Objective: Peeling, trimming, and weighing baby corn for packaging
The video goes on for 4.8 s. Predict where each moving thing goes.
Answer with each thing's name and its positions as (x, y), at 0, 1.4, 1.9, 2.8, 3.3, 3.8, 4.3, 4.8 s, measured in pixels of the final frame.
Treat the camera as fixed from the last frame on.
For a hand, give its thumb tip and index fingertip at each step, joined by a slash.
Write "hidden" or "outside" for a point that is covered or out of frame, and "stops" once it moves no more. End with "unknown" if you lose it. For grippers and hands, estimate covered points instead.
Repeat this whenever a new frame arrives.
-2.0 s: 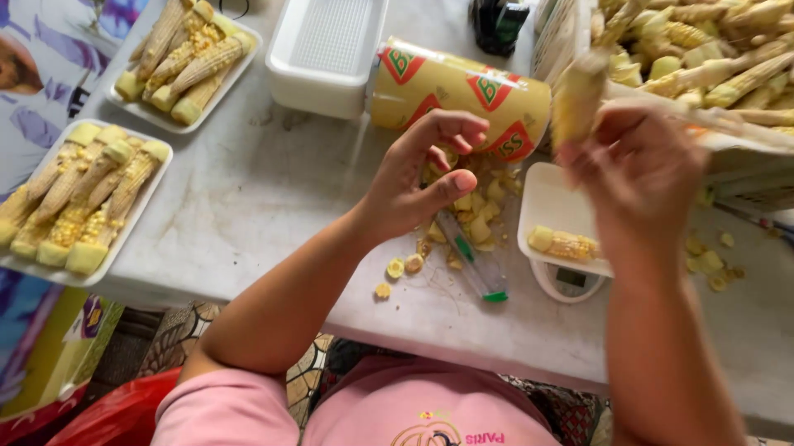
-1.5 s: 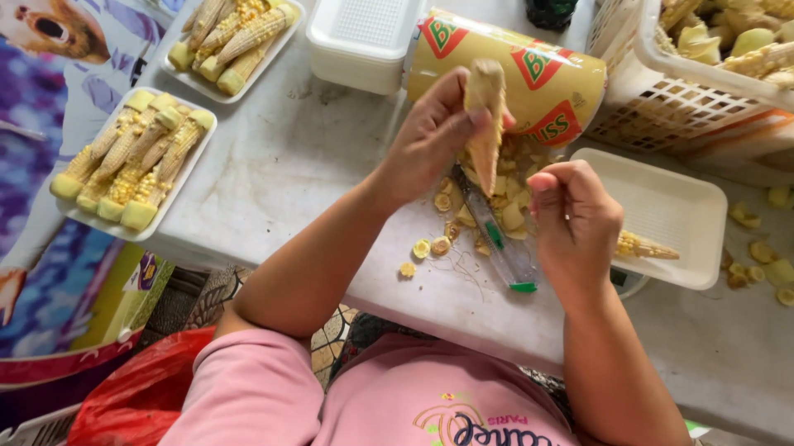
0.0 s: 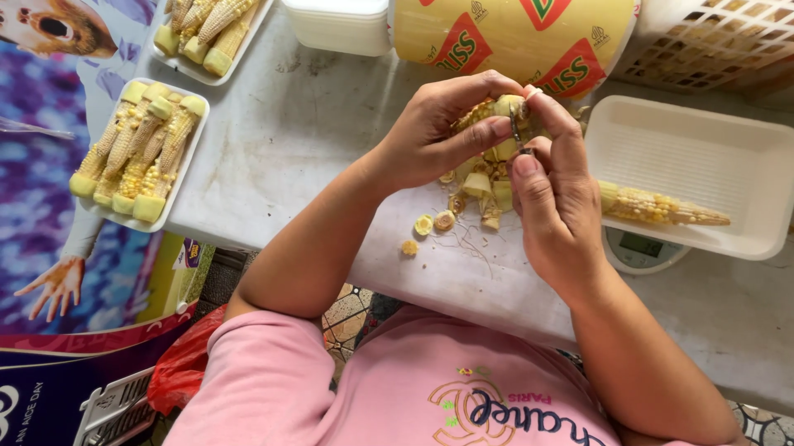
baby corn cob with short stub: (499, 121) (504, 122) (505, 124) (488, 121) (481, 111) (461, 111) (420, 113) (412, 93)
clear and green utility knife: (522, 146) (531, 140) (525, 139) (538, 147) (552, 139) (552, 141) (558, 137) (466, 162)
left hand: (510, 123)/(529, 103) (513, 128)/(527, 103) (516, 144)/(525, 120) (495, 135)/(501, 130) (485, 122)/(495, 120) (464, 119)/(481, 102) (423, 117)/(432, 103) (408, 83)/(420, 47)
right hand: (527, 160)/(531, 94) (526, 142)/(529, 93) (527, 150)/(527, 131) (506, 143)/(514, 117) (514, 130)/(519, 99) (512, 141)/(512, 104) (521, 131)/(526, 89) (454, 195)/(480, 116)

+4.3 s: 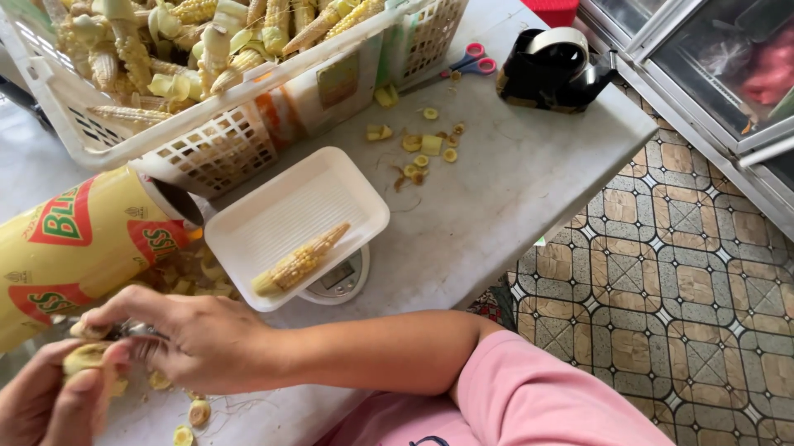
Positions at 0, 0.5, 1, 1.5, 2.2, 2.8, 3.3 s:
baby corn cob with short stub: (89, 367) (5, 405) (80, 364) (102, 327) (59, 357) (46, 347) (32, 353)
clear and green utility knife: (139, 332) (154, 371) (198, 357) stops
left hand: (91, 369)/(98, 344) outside outside (47, 381)/(23, 343) outside outside outside
right hand: (120, 346)/(88, 319) (172, 400)/(107, 345) (114, 383)/(103, 366) (121, 362)/(125, 322) (113, 360)/(114, 357) (134, 387)/(186, 377) (127, 355)/(141, 347)

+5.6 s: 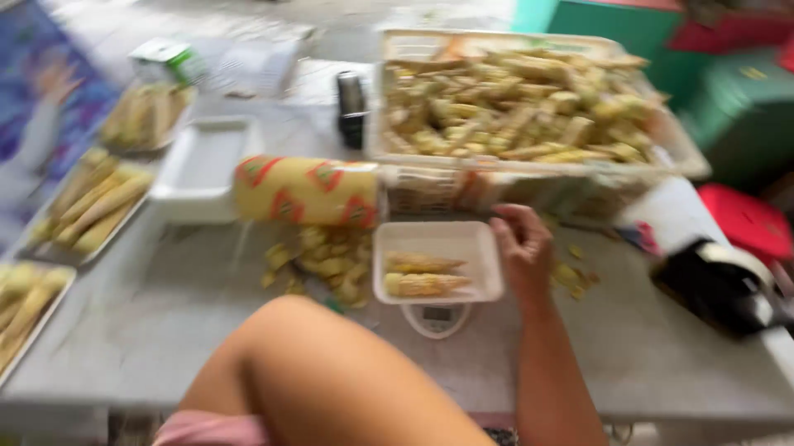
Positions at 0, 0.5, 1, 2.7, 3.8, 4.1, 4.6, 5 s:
baby corn cob with thick green stub: hidden hidden hidden (400, 101) (256, 246) (251, 250) (248, 241) (264, 250)
right hand: (490, 220)/(489, 211) (490, 221)/(513, 189) (502, 226)/(524, 199) (460, 230)/(460, 212) (280, 276)/(258, 292) (281, 306)/(305, 331) (283, 319)/(280, 257) (308, 267)/(302, 263)

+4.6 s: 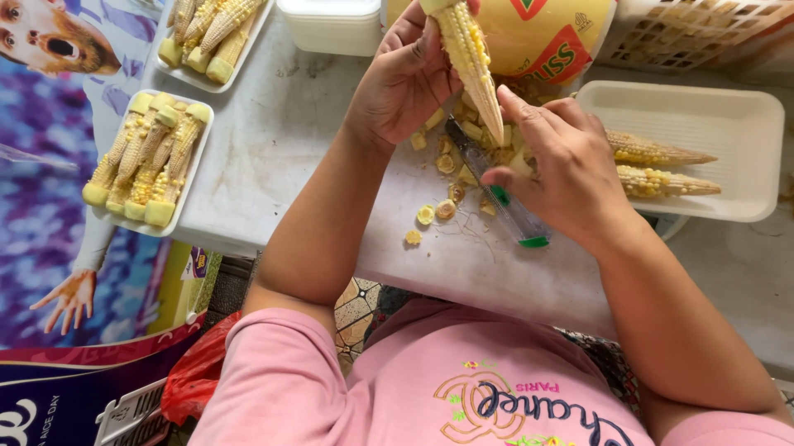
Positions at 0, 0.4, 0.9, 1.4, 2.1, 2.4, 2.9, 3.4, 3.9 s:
baby corn cob with thick green stub: (469, 59) (490, 79) (531, 107) (498, 93) (513, 108) (511, 106) (518, 122) (519, 117) (491, 104)
left hand: (435, 31)/(453, 5) (467, 65)/(501, 20) (522, 104)/(543, 52) (496, 67)/(517, 28) (509, 88)/(519, 48) (509, 86)/(515, 45) (508, 92)/(541, 62) (510, 102)/(527, 60) (467, 73)/(502, 27)
right hand: (483, 175)/(503, 92) (541, 115)/(537, 108) (537, 109)/(548, 116) (561, 98)/(564, 119) (565, 95)/(564, 111) (522, 120)/(532, 131) (583, 85)/(578, 112) (537, 108)/(541, 107) (563, 106)/(556, 136)

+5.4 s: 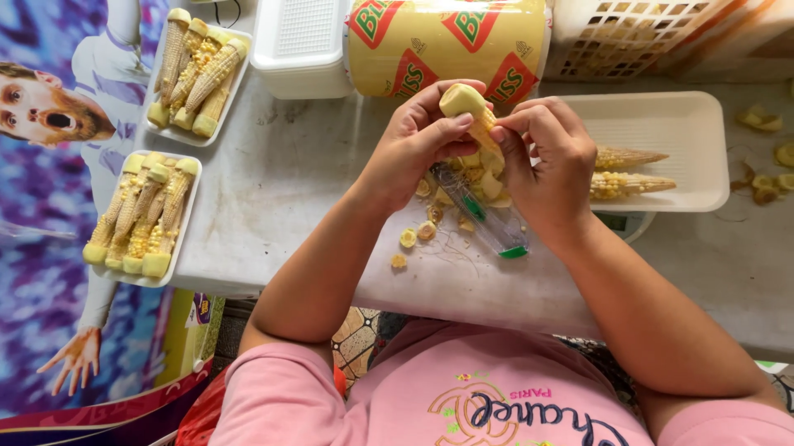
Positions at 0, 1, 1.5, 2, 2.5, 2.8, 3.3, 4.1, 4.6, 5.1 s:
baby corn cob with thick green stub: (475, 124) (461, 129) (458, 137) (456, 124) (461, 123) (446, 108) (455, 124) (432, 112) (405, 78) (444, 114)
left hand: (472, 119)/(480, 92) (450, 100)/(453, 89) (453, 105)/(451, 98) (448, 102)/(449, 84) (441, 95)/(440, 83) (428, 82)/(422, 81) (430, 88)/(428, 87) (387, 71)/(400, 63) (349, 52)/(360, 44) (419, 81)/(418, 76)
right hand: (496, 121)/(503, 134) (499, 124)/(501, 140) (569, 106)/(554, 117) (467, 157)/(485, 121) (503, 120)/(502, 129) (486, 137)/(496, 117) (495, 127)/(494, 134) (498, 131)/(476, 132) (497, 141)/(494, 137) (473, 156)/(490, 103)

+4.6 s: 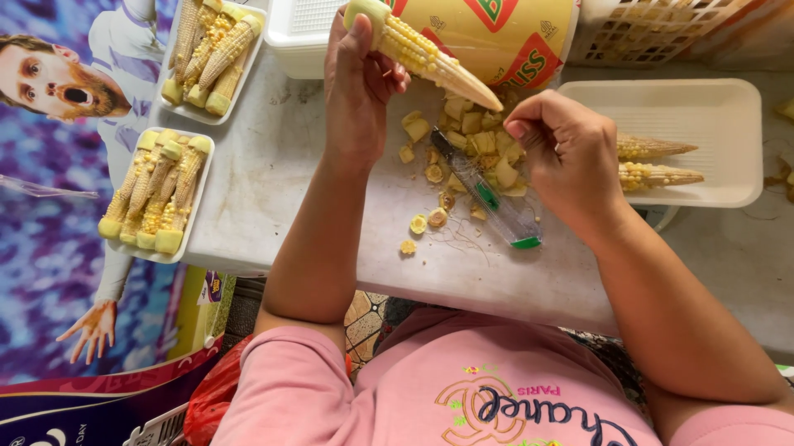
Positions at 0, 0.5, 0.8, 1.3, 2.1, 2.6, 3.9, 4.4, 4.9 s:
baby corn cob with thick green stub: (422, 55) (461, 93) (500, 77) (492, 104) (401, 63) (386, 46) (474, 102) (473, 111) (473, 115)
clear and green utility knife: (489, 196) (489, 196) (489, 196) (489, 196) (465, 176) (478, 126) (511, 132) (497, 142) (498, 145)
left hand: (365, 25)/(376, 18) (437, 56)/(436, 52) (443, 62)/(446, 47) (474, 119)/(501, 66) (404, 63)/(425, 26) (426, 56)/(410, 43) (487, 120)/(485, 88) (482, 129)/(488, 98) (482, 133)/(487, 88)
right hand: (515, 124)/(513, 120) (490, 138)/(511, 83) (518, 119)/(510, 88) (507, 129)/(504, 101) (475, 207)/(475, 163) (477, 147)/(485, 105) (521, 134)/(516, 96) (501, 151)/(503, 84) (498, 152)/(505, 86)

